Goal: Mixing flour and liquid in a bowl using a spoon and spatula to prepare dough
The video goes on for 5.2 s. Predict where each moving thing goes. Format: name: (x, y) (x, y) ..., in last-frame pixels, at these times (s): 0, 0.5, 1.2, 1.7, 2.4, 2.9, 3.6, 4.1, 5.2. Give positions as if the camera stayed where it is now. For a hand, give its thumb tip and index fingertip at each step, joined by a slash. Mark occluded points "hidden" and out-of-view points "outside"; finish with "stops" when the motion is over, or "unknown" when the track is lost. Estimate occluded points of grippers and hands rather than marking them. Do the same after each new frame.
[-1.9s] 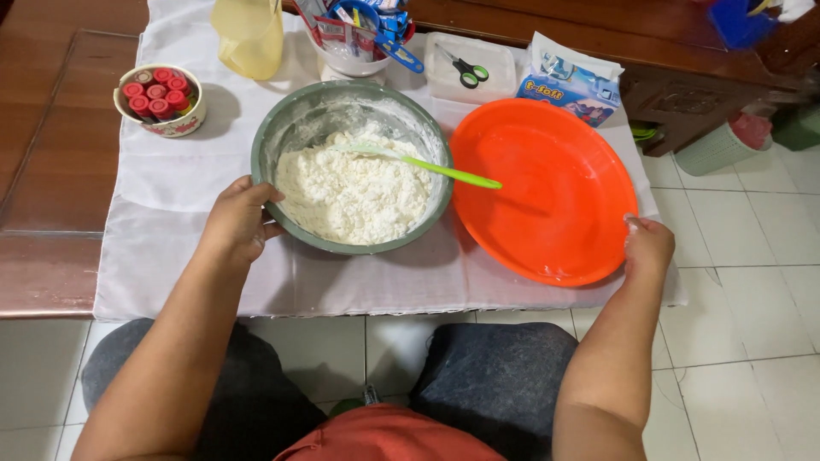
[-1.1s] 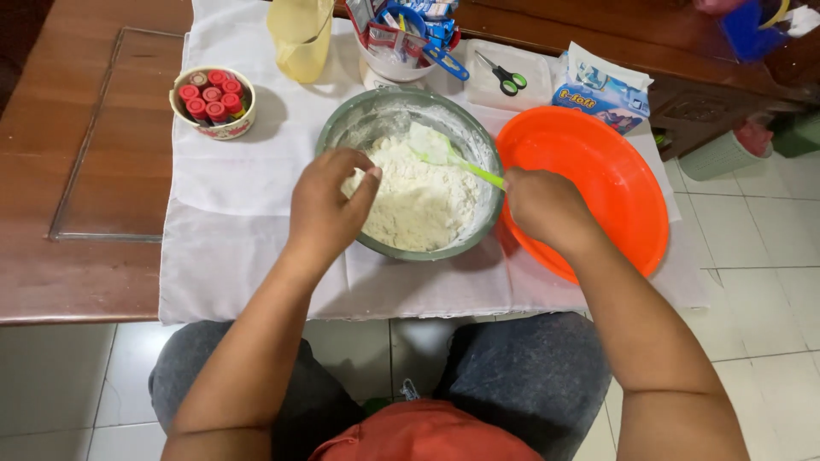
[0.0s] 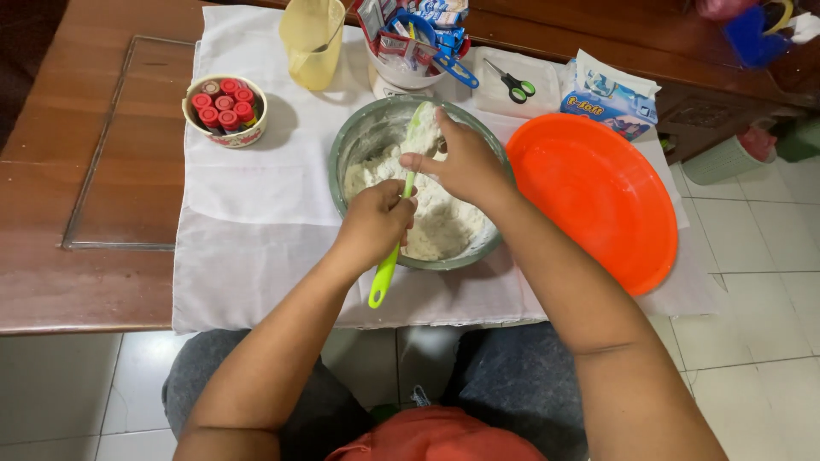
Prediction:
lime green spatula: (402, 205) (401, 217) (374, 208) (380, 213) (375, 214) (373, 212) (369, 211) (380, 208) (370, 202)
left hand: (408, 201)/(412, 196) (409, 212)/(411, 202) (376, 210)/(375, 196) (384, 217)/(382, 201) (375, 216)/(376, 203) (374, 217)/(375, 203) (368, 221)/(373, 205) (383, 217)/(381, 197) (372, 206)/(385, 194)
right hand: (402, 155)/(442, 113) (410, 139)/(426, 125) (454, 149)/(458, 150) (390, 163)/(410, 129) (437, 134)/(433, 129) (421, 164)/(415, 124) (447, 125)/(442, 138) (400, 138)/(435, 143) (423, 146)/(431, 118)

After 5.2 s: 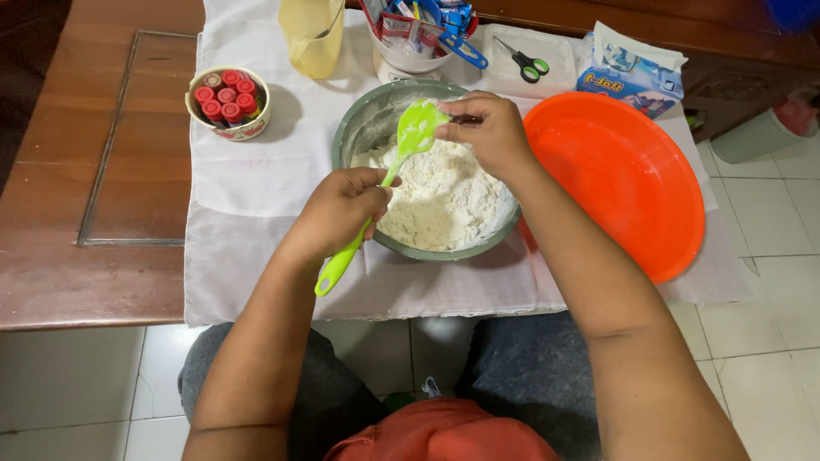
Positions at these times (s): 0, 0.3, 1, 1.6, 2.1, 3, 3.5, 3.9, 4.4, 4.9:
left hand: (381, 196)/(395, 183) (385, 203)/(393, 189) (390, 205)/(395, 194) (380, 191)/(399, 193) (386, 193)/(397, 189) (387, 204)/(384, 182) (395, 206)/(396, 184) (375, 197)/(376, 174) (372, 199)/(370, 177) (378, 210)/(376, 203)
right hand: (433, 131)/(441, 102) (451, 110)/(449, 98) (456, 99)/(446, 100) (452, 107)/(451, 101) (429, 133)/(452, 108) (436, 150)/(444, 124) (450, 130)/(456, 124) (458, 203)/(462, 178) (435, 192)/(429, 188) (416, 131)/(426, 111)

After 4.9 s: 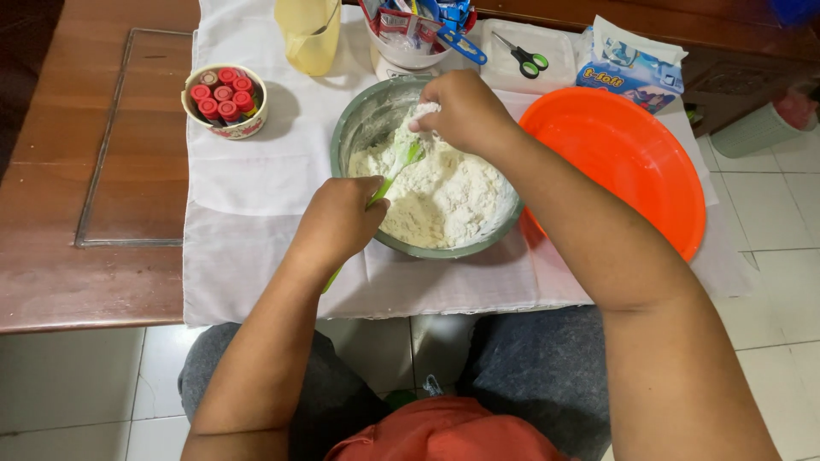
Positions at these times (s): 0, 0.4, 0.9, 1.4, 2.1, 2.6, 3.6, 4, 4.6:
left hand: (378, 209)/(377, 201) (380, 210)/(375, 208) (386, 213)/(390, 192) (388, 213)/(391, 191) (388, 213)/(392, 190) (388, 204)/(387, 179) (391, 202)/(383, 188) (394, 206)/(389, 193) (390, 201)/(382, 187)
right hand: (417, 129)/(427, 108) (418, 138)/(421, 124) (412, 147)/(413, 138) (433, 106)/(439, 111) (436, 114)/(430, 113) (410, 145)/(430, 147) (427, 143)/(434, 126) (394, 162)/(404, 159) (420, 162)/(425, 151)

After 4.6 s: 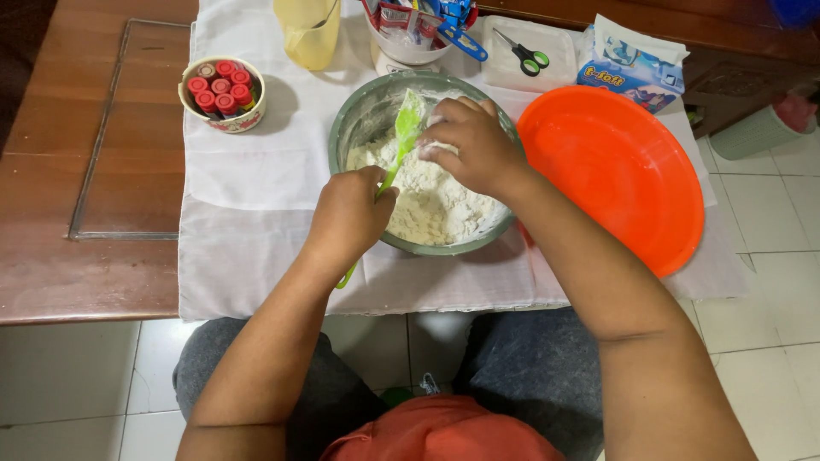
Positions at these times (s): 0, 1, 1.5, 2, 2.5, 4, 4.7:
right hand: (419, 156)/(425, 146) (407, 171)/(412, 179) (432, 114)/(434, 134) (433, 119)/(443, 98) (463, 103)/(458, 108) (459, 128)/(456, 91) (475, 102)/(473, 99)

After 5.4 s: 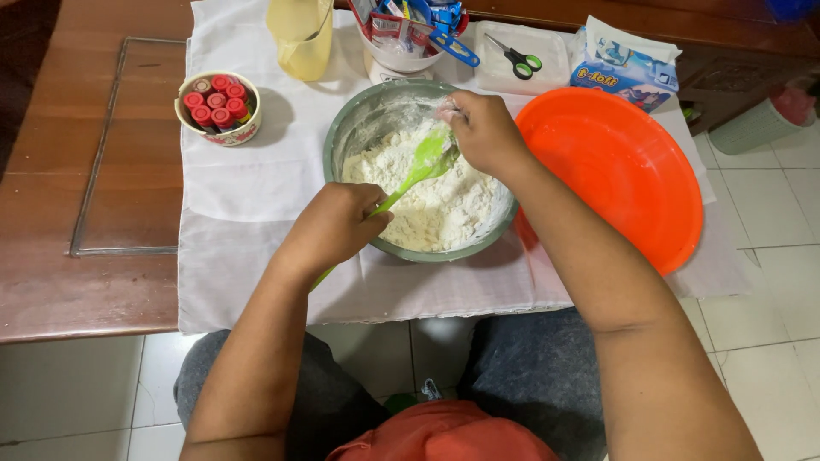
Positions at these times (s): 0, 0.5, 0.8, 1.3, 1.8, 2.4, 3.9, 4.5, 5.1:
lime green spatula: (386, 204) (382, 196) (377, 188) (380, 193) (380, 191) (387, 198) (382, 198) (384, 191) (384, 189)
left hand: (380, 220)/(380, 213) (381, 212)/(379, 199) (373, 207)/(370, 192) (376, 209)/(380, 196) (373, 209)/(373, 197) (384, 216)/(383, 202) (375, 214)/(377, 201) (380, 209)/(382, 194) (377, 207)/(380, 193)
right hand: (447, 118)/(441, 114) (420, 149)/(441, 144) (460, 132)/(458, 133) (440, 134)/(449, 110) (450, 125)/(458, 105) (463, 107)/(460, 111) (431, 142)/(441, 126) (441, 127)/(447, 94) (440, 126)/(445, 97)

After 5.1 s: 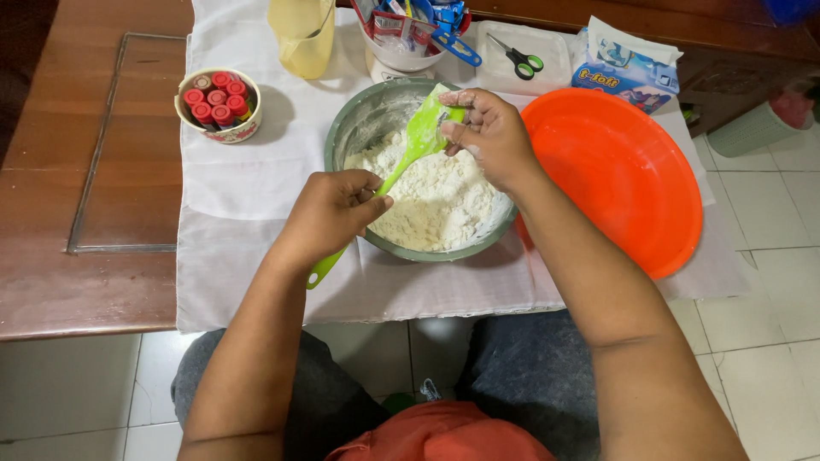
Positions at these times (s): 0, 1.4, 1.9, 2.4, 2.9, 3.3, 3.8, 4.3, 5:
lime green spatula: (384, 188) (388, 207) (387, 203) (392, 206) (386, 202) (383, 201) (388, 205) stops
left hand: (378, 206)/(381, 192) (382, 219)/(381, 214) (380, 220)/(374, 217) (383, 222)/(383, 215) (378, 218)/(378, 212) (377, 219)/(377, 211) (381, 224)/(381, 216) stops
right hand: (441, 126)/(447, 96) (435, 148)/(445, 121) (473, 106)/(462, 102) (459, 113)/(459, 116) (452, 129)/(456, 122) (467, 111)/(468, 119) (449, 135)/(450, 115) (433, 150)/(456, 125) (466, 108)/(466, 124)

